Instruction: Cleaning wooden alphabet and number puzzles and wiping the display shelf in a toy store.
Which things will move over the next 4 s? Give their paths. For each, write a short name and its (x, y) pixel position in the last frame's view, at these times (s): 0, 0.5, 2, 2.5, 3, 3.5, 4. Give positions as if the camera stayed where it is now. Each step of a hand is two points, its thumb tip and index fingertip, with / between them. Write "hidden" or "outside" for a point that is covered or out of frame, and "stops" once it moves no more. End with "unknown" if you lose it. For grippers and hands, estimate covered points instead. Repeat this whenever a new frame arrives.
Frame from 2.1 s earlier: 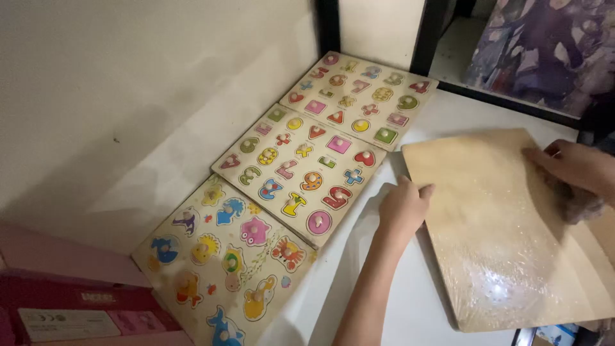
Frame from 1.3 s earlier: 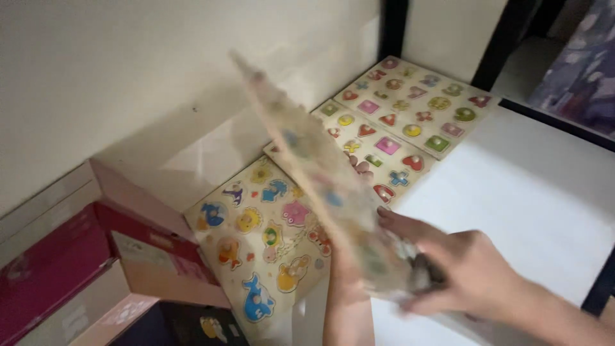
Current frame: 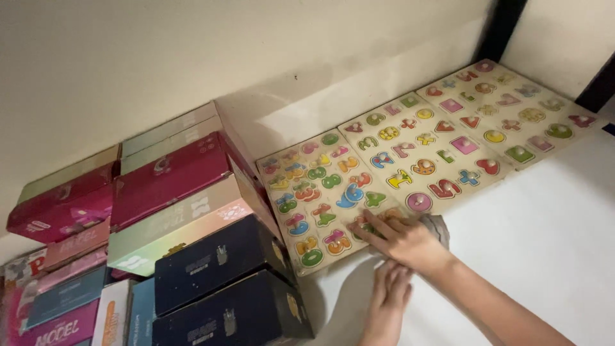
wooden puzzle board with colorful numbers: (327, 197) (332, 200) (333, 174) stops
gray cleaning cloth: (434, 229) (431, 226) (574, 152) outside (574, 161) (487, 208) (391, 292)
left hand: (396, 271)/(395, 258) (373, 269)/(357, 239) (586, 185)/(589, 161) outside (611, 179)/outside (517, 229)/(526, 217) (429, 317)/(429, 289)
right hand: (382, 239)/(354, 222) (383, 243)/(385, 233) (570, 186)/(567, 162) outside (552, 188)/(563, 168) (475, 249)/(473, 225) (407, 344)/(390, 310)

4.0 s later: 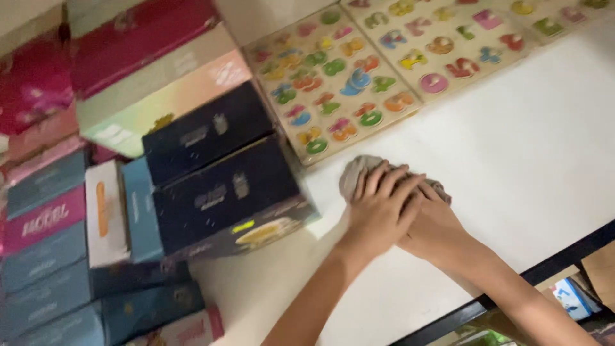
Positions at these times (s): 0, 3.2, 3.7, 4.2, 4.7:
gray cleaning cloth: (382, 183) hidden hidden outside outside

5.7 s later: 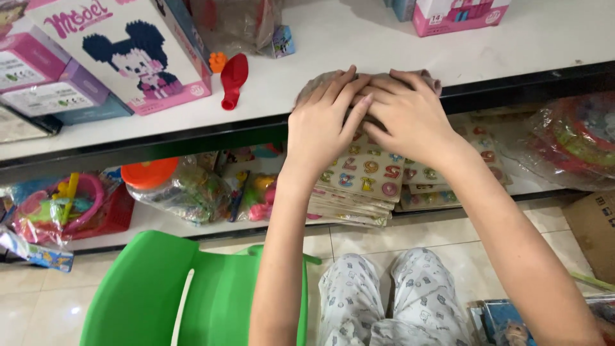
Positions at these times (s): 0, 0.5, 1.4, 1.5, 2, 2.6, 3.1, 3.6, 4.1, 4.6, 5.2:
gray cleaning cloth: (367, 88) (379, 92) (383, 84) (383, 83) (386, 69) (391, 30) (394, 45) (396, 57) (387, 123) (380, 129) (414, 133)
stack of number and shape puzzles: (363, 173) (363, 173) (363, 173) (363, 173) (363, 173) (363, 173) (363, 173) (363, 173) (363, 173) (363, 173) (395, 118)
left hand: (368, 100)/(362, 78) (373, 107)/(359, 66) (346, 120)/(371, 87) (350, 121)/(372, 88) (347, 105)/(369, 69) (359, 66)/(374, 28) unknown
right hand: (365, 127)/(364, 102) (368, 122)/(355, 93) (378, 122)/(364, 103) (374, 120)/(365, 105) (375, 102)/(367, 95) (394, 62)/(376, 55) unknown

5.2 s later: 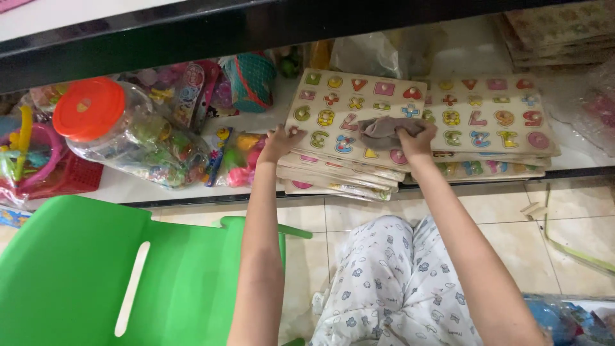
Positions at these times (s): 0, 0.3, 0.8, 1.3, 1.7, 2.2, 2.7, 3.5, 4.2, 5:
gray cleaning cloth: (388, 132) (385, 136) (387, 149) (387, 131) (392, 151) (401, 162) (356, 167) (238, 232) (192, 266) (178, 269)
stack of number and shape puzzles: (356, 117) (347, 124) (344, 139) (338, 126) (341, 146) (340, 158) (255, 208) (147, 312) (122, 330) (132, 320)
left hand: (304, 133)/(278, 123) (302, 150)/(289, 148) (302, 145)/(271, 143) (301, 131)/(269, 130) (296, 147)/(286, 151) (283, 168)/(265, 165) (201, 253)/(193, 236) outside outside outside
right hand: (399, 128)/(415, 122) (399, 134)/(396, 132) (398, 142)/(391, 142) (401, 122)/(390, 126) (409, 147)/(398, 152) (423, 155)/(412, 157) (370, 152)/(361, 147) (242, 210)/(238, 209) (190, 246)/(188, 243) (168, 250)/(178, 247)

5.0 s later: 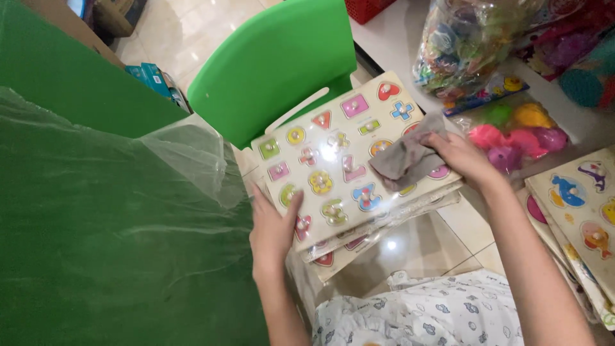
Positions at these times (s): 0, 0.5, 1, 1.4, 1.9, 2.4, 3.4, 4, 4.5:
gray cleaning cloth: (408, 157) (350, 144) (424, 144) (555, 167) (572, 182) (541, 195) (543, 210) (589, 223) outside
stack of number and shape puzzles: (348, 163) (318, 161) stops
puzzle stack with sea animal top board: (579, 221) (579, 221) (579, 221) (579, 221) (579, 221) (572, 153) (555, 170) (594, 164) (609, 172)
left hand: (302, 197)/(259, 185) (346, 187)/(324, 155) (419, 168)/(402, 128) (531, 160)/(552, 133) (562, 157)/(570, 152) (499, 140)/(488, 115) (493, 146)/(465, 146) (498, 149)/(474, 155) (475, 181)/(462, 178)
right hand: (427, 137)/(419, 141) (370, 161)/(352, 138) (443, 147)/(441, 120) (563, 175)/(556, 160) (595, 193)/(588, 186) (587, 203)/(614, 203) (595, 201)/(579, 207) outside outside

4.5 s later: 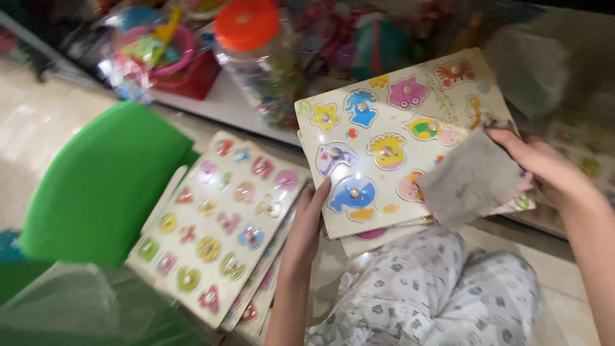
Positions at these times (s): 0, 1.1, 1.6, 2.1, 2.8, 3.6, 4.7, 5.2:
gray cleaning cloth: (471, 178) (272, 203) (238, 213) (208, 220) (465, 187) (504, 165) (487, 176) (459, 200)
puzzle stack with sea animal top board: (408, 142) (199, 207) (149, 211) (149, 211) (149, 211) hidden hidden hidden
stack of number and shape puzzles: (581, 154) (581, 154) (581, 154) (581, 154) (581, 154) (581, 154) (561, 132) (543, 157)
left hand: (324, 184)/(328, 180) (139, 284)/(163, 273) (115, 302)/(75, 307) (195, 235)/(161, 224) (444, 170)/(431, 145) (489, 141)/(480, 136) (501, 144)/(471, 132) (476, 163)/(439, 153)
right hand: (494, 131)/(487, 149) (255, 153)/(264, 150) (223, 174)/(221, 137) (231, 200)/(233, 176) (495, 181)/(496, 162) (583, 169)/(581, 161) outside (597, 181)/(578, 196)

